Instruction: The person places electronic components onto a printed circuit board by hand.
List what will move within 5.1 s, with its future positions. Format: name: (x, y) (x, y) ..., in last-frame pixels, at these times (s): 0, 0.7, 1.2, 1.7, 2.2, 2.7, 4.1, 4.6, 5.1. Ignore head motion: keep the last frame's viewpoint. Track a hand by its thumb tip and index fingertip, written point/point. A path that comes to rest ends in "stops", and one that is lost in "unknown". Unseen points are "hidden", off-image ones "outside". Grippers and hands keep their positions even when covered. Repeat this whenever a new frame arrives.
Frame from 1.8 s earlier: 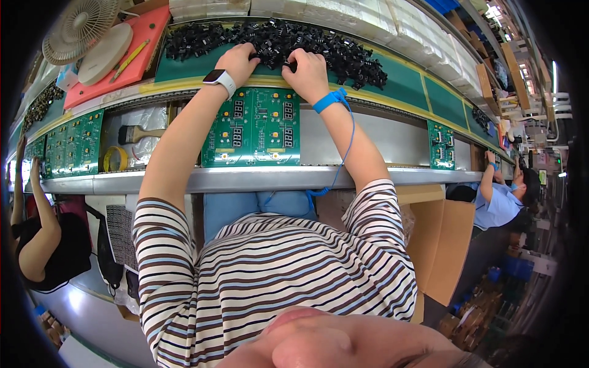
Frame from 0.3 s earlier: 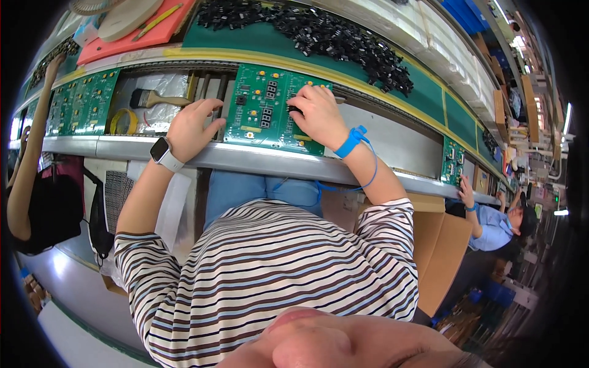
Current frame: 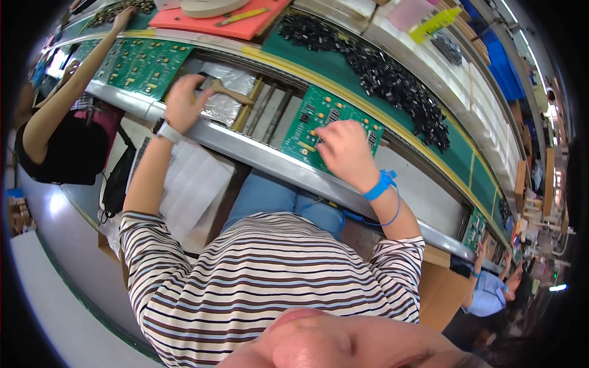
green circuit board panel: (331, 133) (399, 169) (461, 219) stops
green circuit board panel: (156, 69) (161, 69) (193, 75) (239, 90) (269, 103) stops
green circuit board panel: (120, 63) (123, 62) (143, 64) (170, 75) (193, 78) stops
white foam sheet of digit displays: (182, 189) (182, 189) (182, 189) (182, 189) (185, 191) (186, 213) (243, 200) (266, 193) (258, 192)
left hand: (209, 91)/(202, 78) (129, 66)/(114, 68) (142, 71)/(131, 65) (176, 88)/(166, 69) (145, 183)/(131, 173) (140, 220)/(149, 208) (252, 172)/(256, 162) (275, 172)/(275, 159) (261, 159)/(264, 148)
right hand: (321, 147)/(319, 132) (344, 190)/(351, 174) (414, 188)/(418, 181) (236, 195)/(228, 173) (228, 179)/(229, 154) (237, 213)/(225, 200) (271, 178)/(261, 150) (286, 177)/(276, 152) (277, 177)/(266, 153)

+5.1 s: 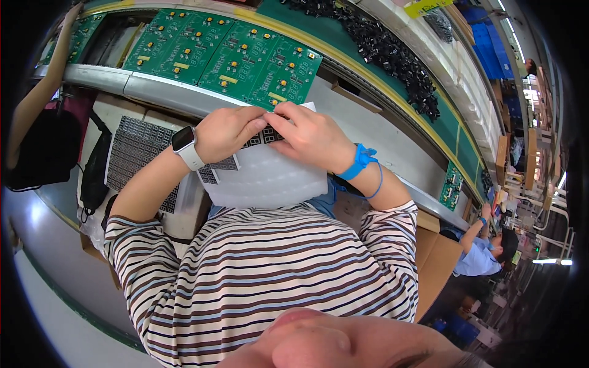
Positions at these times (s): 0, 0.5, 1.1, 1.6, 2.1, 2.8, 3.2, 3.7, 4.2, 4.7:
white foam sheet of digit displays: (262, 161) (230, 142) (251, 153) (254, 151) (252, 153) (254, 153) (255, 153) (254, 154) (273, 159) (278, 154)
seven-segment display module: hidden (323, 96) (332, 79) stops
seven-segment display module: hidden (331, 100) (340, 82) (341, 85) (335, 92) (325, 103) (325, 104) (320, 102) stops
left hand: (263, 125)/(264, 114) (225, 86)/(205, 72) (270, 121)/(251, 93) (269, 120)/(254, 93) (272, 118)/(251, 92) (272, 120)/(255, 94) (272, 121)/(256, 95) (270, 119)/(258, 92) (276, 137)/(264, 119) (264, 136)/(268, 125)
right hand: (280, 144)/(269, 118) (321, 111)/(325, 84) (328, 89)/(331, 72) (331, 91)/(333, 73) (330, 91)/(334, 71) (316, 114)/(327, 96) (317, 114)/(328, 100) (320, 113)/(325, 99) (322, 140)/(304, 121) (290, 150)/(277, 123)

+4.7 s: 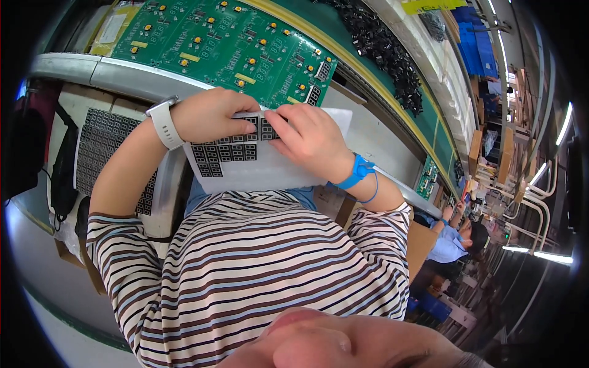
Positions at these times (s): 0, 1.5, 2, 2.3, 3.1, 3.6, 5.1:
white foam sheet of digit displays: (265, 150) (248, 138) (247, 141) (251, 142) (262, 149) (253, 147) (259, 152)
seven-segment display module: (268, 128) (290, 50) (287, 50) (312, 64) stops
seven-segment display module: hidden (294, 50) (300, 55) (304, 58) (303, 90) stops
left hand: (250, 131)/(253, 117) (258, 118)/(230, 85) (256, 115)/(229, 84) (260, 118)/(232, 89) (253, 145)/(251, 124) (230, 129)/(238, 108) (223, 138)/(248, 109)
right hand: (277, 144)/(266, 117) (289, 62)/(295, 41) (288, 63)/(290, 46) (301, 67)/(304, 40) (302, 102)/(308, 83) (304, 100)/(313, 93) (257, 146)/(247, 115)

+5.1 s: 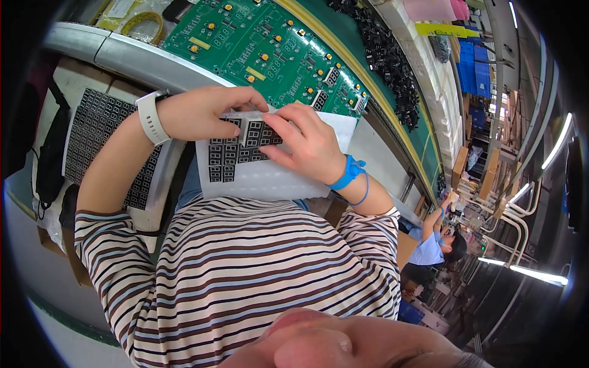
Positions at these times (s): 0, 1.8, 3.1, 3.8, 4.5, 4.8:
seven-segment display module: (252, 132) (305, 47) (300, 49) stops
seven-segment display module: (265, 134) (317, 51) (292, 73) stops
seven-segment display module: (231, 128) (262, 106) stops
left hand: (237, 138)/(265, 111) (255, 122)/(251, 89) stops
right hand: (268, 149)/(265, 118) (302, 56)/(309, 38) (285, 86)/(291, 58) (284, 86)/(294, 72) (285, 87)/(295, 77) (286, 87)/(296, 77)

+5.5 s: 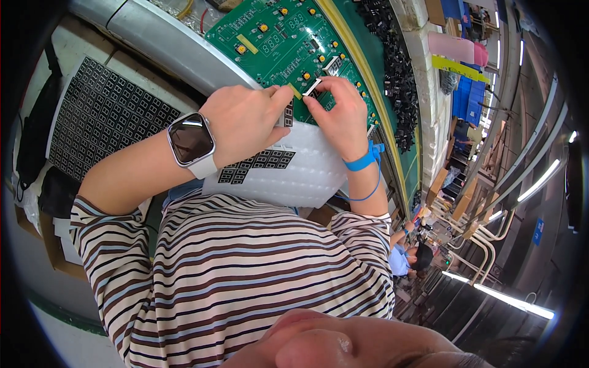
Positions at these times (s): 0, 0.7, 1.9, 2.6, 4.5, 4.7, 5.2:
white foam sheet of digit displays: (279, 165) (279, 165) (279, 148) stops
seven-segment display module: (313, 88) (312, 89) (323, 99) stops
seven-segment display module: (288, 114) (288, 114) (306, 27) (309, 27) (312, 31) stops
left hand: (279, 129)/(275, 102) (279, 129)/(275, 102) (277, 129)/(269, 83) stops
right hand: (309, 100)/(321, 91) (309, 101)/(319, 89) (306, 40)/(314, 16) (311, 41)/(316, 17) (314, 44)/(318, 21) stops

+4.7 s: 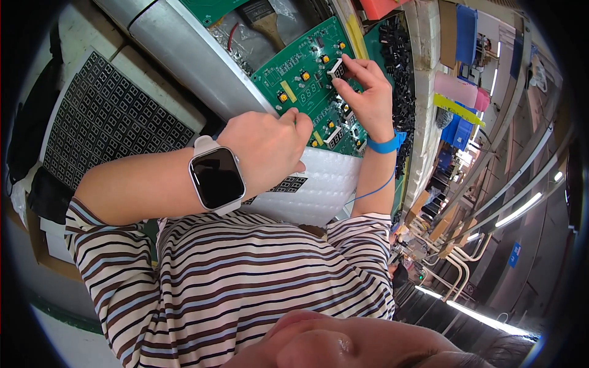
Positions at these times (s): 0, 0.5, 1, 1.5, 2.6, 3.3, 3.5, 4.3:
white foam sheet of digit displays: (294, 184) (294, 185) (294, 186) (296, 192) (286, 179) (282, 191) (297, 201) (298, 203)
seven-segment display module: (337, 69) (337, 70) (337, 71) (344, 75) (320, 59) (342, 77) stops
seven-segment display module: hidden hidden hidden hidden hidden (268, 138) (292, 153) (295, 167)
seven-segment display module: hidden hidden hidden hidden hidden (254, 131) (273, 138) (276, 153)
left hand: (293, 167)/(289, 125) (292, 168)/(291, 121) (290, 166)/(290, 123) (289, 158)/(289, 124) (299, 58)/(330, 52) (253, 177)/(252, 139) (264, 164)/(269, 147) (277, 162)/(284, 151)
right hand: (335, 82)/(343, 57) (334, 81)/(343, 58) (333, 82)/(343, 57) (315, 139)/(322, 119) (263, 163)/(278, 140) (310, 157)/(319, 146) (287, 178)/(306, 161) (279, 183)/(301, 154)

